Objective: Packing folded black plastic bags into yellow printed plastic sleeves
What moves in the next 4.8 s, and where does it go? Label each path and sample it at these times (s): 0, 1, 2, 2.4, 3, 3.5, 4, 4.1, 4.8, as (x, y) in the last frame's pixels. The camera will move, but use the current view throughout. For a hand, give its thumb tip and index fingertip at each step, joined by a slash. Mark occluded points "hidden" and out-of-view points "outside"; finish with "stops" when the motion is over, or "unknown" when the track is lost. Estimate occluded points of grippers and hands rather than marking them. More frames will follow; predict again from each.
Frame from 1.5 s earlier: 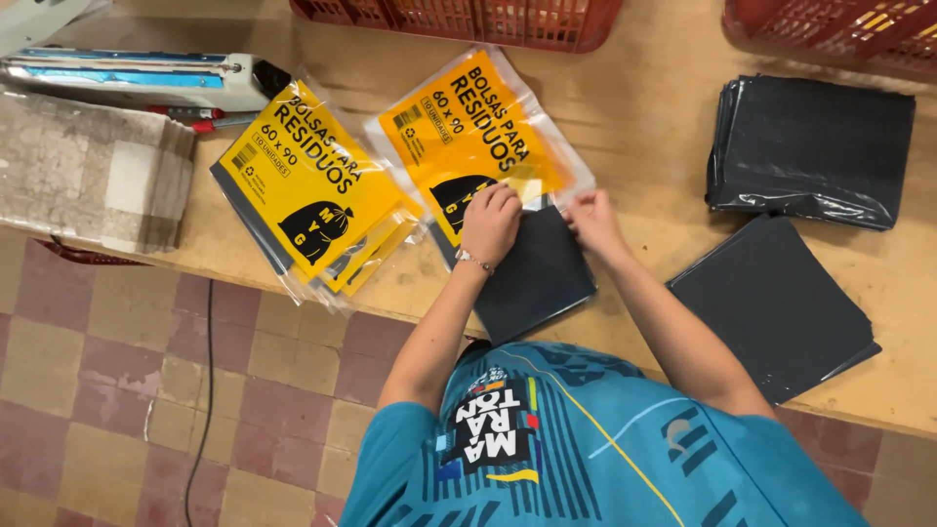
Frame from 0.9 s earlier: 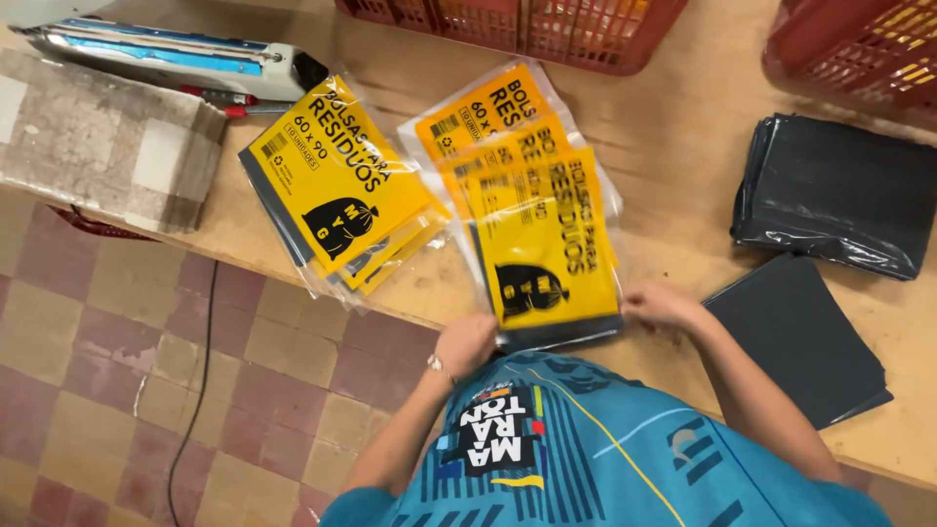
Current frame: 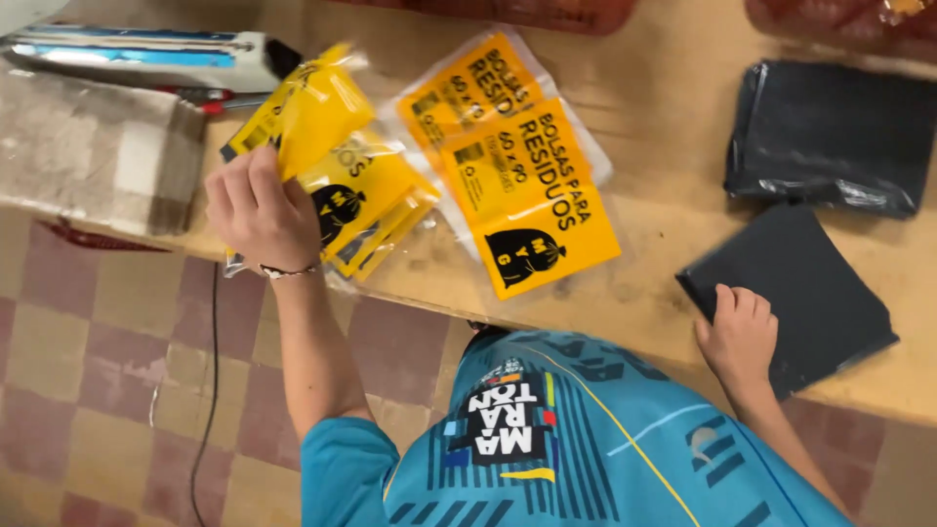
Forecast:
yellow printed plastic sleeve: (300, 117) (311, 169) stops
yellow printed plastic sleeve: (530, 198) (506, 153) (488, 160) (492, 144) (503, 136) (513, 160) (572, 226) (579, 218) (279, 116)
folded black plastic bag: (791, 297) (757, 290) (720, 308) (627, 252) (554, 261) (544, 255) (564, 274) hidden hidden
left hand: (251, 175)/(271, 152) (550, 230)/(538, 206) (530, 195)/(523, 202) (538, 187)/(534, 186) (544, 190)/(546, 189) (471, 239)/(468, 238) (503, 302)/(503, 295) (554, 311)/(528, 249) (244, 160)/(249, 149)
right hand: (706, 323)/(721, 288) (748, 298)/(809, 274) (758, 309)/(756, 289) (653, 257)/(658, 252) (562, 238)/(561, 216) (579, 209)/(585, 213) (618, 297)/(623, 307) (613, 258)/(612, 275) (769, 295)/(817, 266)

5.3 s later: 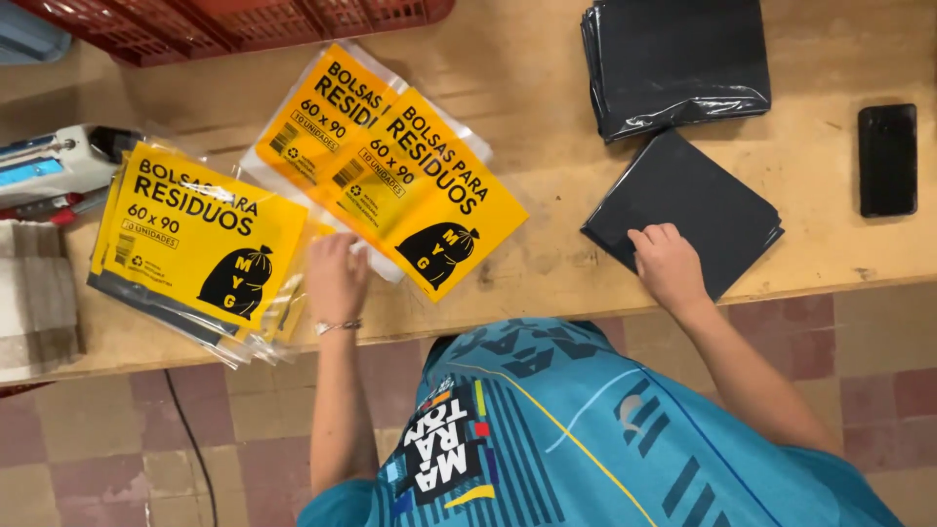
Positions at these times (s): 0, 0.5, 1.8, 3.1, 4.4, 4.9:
yellow printed plastic sleeve: (430, 193) (425, 190) (415, 174) (387, 135) (385, 133) (389, 145)
folded black plastic bag: (682, 217) (682, 217) (599, 223) (537, 233) (509, 239) (469, 253)
left hand: (365, 250)/(357, 240) (517, 253)/(515, 248) (457, 219)/(452, 212) (461, 184)/(440, 171) (443, 182)/(435, 174) (446, 190)/(442, 190)
right hand: (639, 253)/(632, 233) (636, 254)/(626, 229) (651, 205)/(650, 193) (585, 212)/(581, 204) (555, 213)/(552, 207) (494, 215)/(486, 203)

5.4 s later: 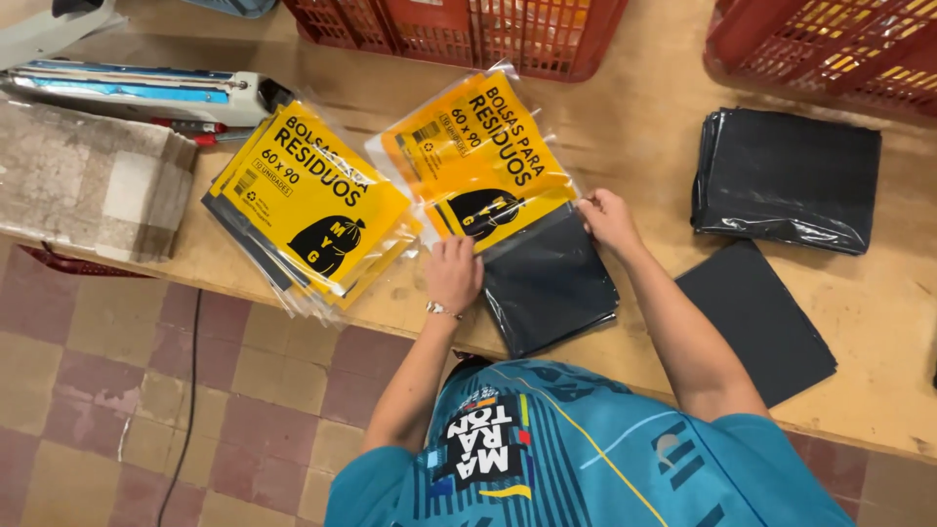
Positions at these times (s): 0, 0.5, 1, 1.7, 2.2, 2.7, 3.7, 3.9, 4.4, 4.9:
yellow printed plastic sleeve: (495, 176) (557, 263) (510, 264) (287, 176) (293, 190) stops
folded black plastic bag: (545, 278) (555, 322) hidden hidden hidden hidden hidden hidden hidden hidden
folded black plastic bag: (761, 322) (761, 322) (761, 322) (726, 328) (727, 331) (683, 312) (643, 299) (625, 298) (555, 296) (532, 295)
left hand: (479, 258)/(473, 243) (494, 339)/(493, 329) (434, 271)/(448, 262) (316, 238)/(316, 225) (512, 257)/(500, 231) (506, 244)/(494, 226) (518, 222)/(517, 226) stops
right hand: (578, 203)/(580, 202) (617, 336)/(623, 349) (559, 300)/(548, 324) (753, 333)/(808, 314) (754, 330)/(782, 342) (732, 321)/(728, 308) (678, 303)/(679, 311) (664, 300)/(665, 308) (579, 288)/(577, 287) (549, 247)/(556, 236)

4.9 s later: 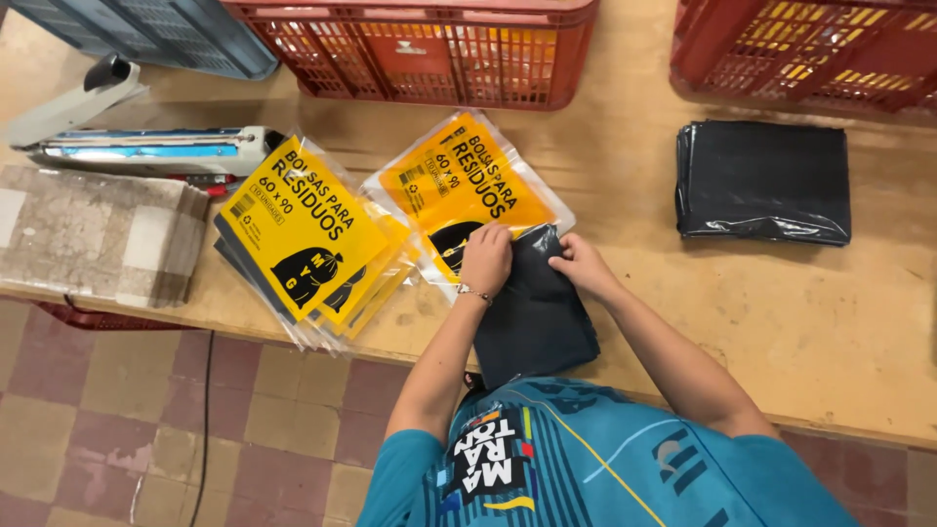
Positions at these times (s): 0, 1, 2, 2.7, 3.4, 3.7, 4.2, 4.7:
yellow printed plastic sleeve: (476, 198) (536, 281) (319, 349) (326, 232) (356, 242) (337, 241) (334, 247) (345, 248)
folded black plastic bag: (534, 307) (539, 333) hidden hidden hidden hidden hidden hidden
stack of filled yellow sleeves: (313, 244) (313, 244) (313, 244) (340, 253) stops
left hand: (510, 240)/(511, 237) (487, 372)/(483, 353) (379, 267)/(399, 244) (273, 192)/(267, 180) (287, 216)/(284, 204) (275, 208)/(259, 196) (275, 206)/(263, 187) (283, 203)/(272, 177)
right hand: (547, 261)/(553, 250) (607, 341)/(608, 348) (309, 346)/(341, 363) (355, 223)/(362, 233) (356, 286)/(369, 290) (332, 284)/(349, 282) (319, 290)/(333, 296) (354, 291)/(369, 304)

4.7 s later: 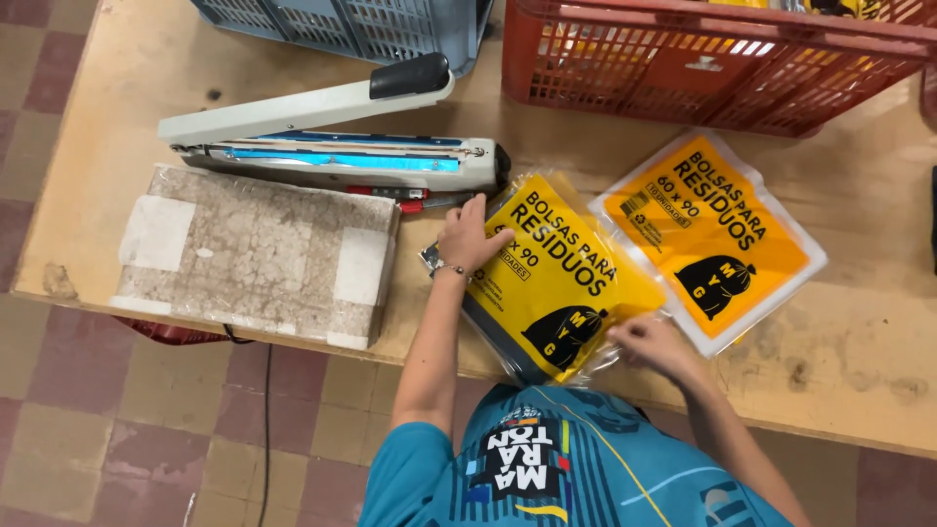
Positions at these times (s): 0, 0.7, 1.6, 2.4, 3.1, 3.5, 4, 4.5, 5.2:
yellow printed plastic sleeve: (553, 278) (541, 279) (533, 328) outside outside outside outside hidden hidden
stack of filled yellow sleeves: (549, 283) (542, 283) (533, 328) outside outside outside outside hidden hidden
folded black plastic bag: hidden hidden hidden hidden outside outside outside (923, 334) (876, 329)
left hand: (512, 231)/(484, 197) (480, 276)/(438, 261) (519, 392)/(495, 378) outside (759, 387)/(758, 374) (825, 389)/(817, 376) (927, 392)/(918, 379) (854, 305)/(822, 296) (818, 308)/(806, 291)
right hand: (608, 336)/(615, 349) (565, 248)/(591, 229) (603, 352)/(578, 317) outside (889, 316)/(890, 314) outside outside (914, 393)/(915, 366) (915, 295)/(905, 298)

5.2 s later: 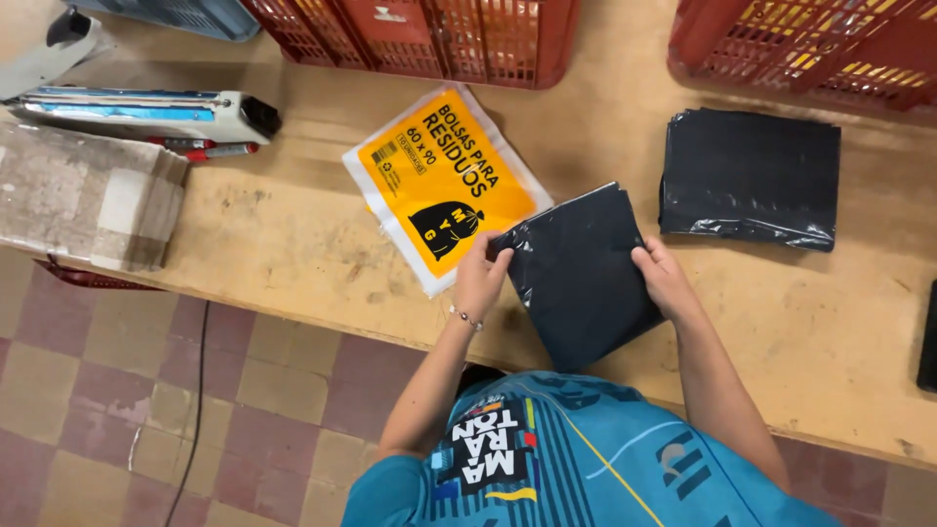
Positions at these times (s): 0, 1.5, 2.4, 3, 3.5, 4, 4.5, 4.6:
yellow printed plastic sleeve: (444, 183) (435, 175) (430, 176) (439, 177) (500, 255) (474, 230) (287, 187) (291, 220)
folded black plastic bag: (581, 275) (552, 287) (494, 290) (491, 289) (512, 317) hidden hidden hidden
left hand: (510, 251)/(503, 235) (470, 223)/(463, 220) (472, 231)/(467, 233) (427, 277)/(423, 266) (461, 358)/(461, 342) (427, 298)/(436, 266) (289, 228)/(281, 222) (322, 242)/(323, 244)
right hand: (635, 246)/(630, 250) (591, 289)/(588, 283) (517, 232)/(533, 222) (521, 196)/(522, 191) (563, 315)/(574, 323) (486, 301)/(491, 315) (793, 232)/(825, 242) (800, 226)/(832, 235)

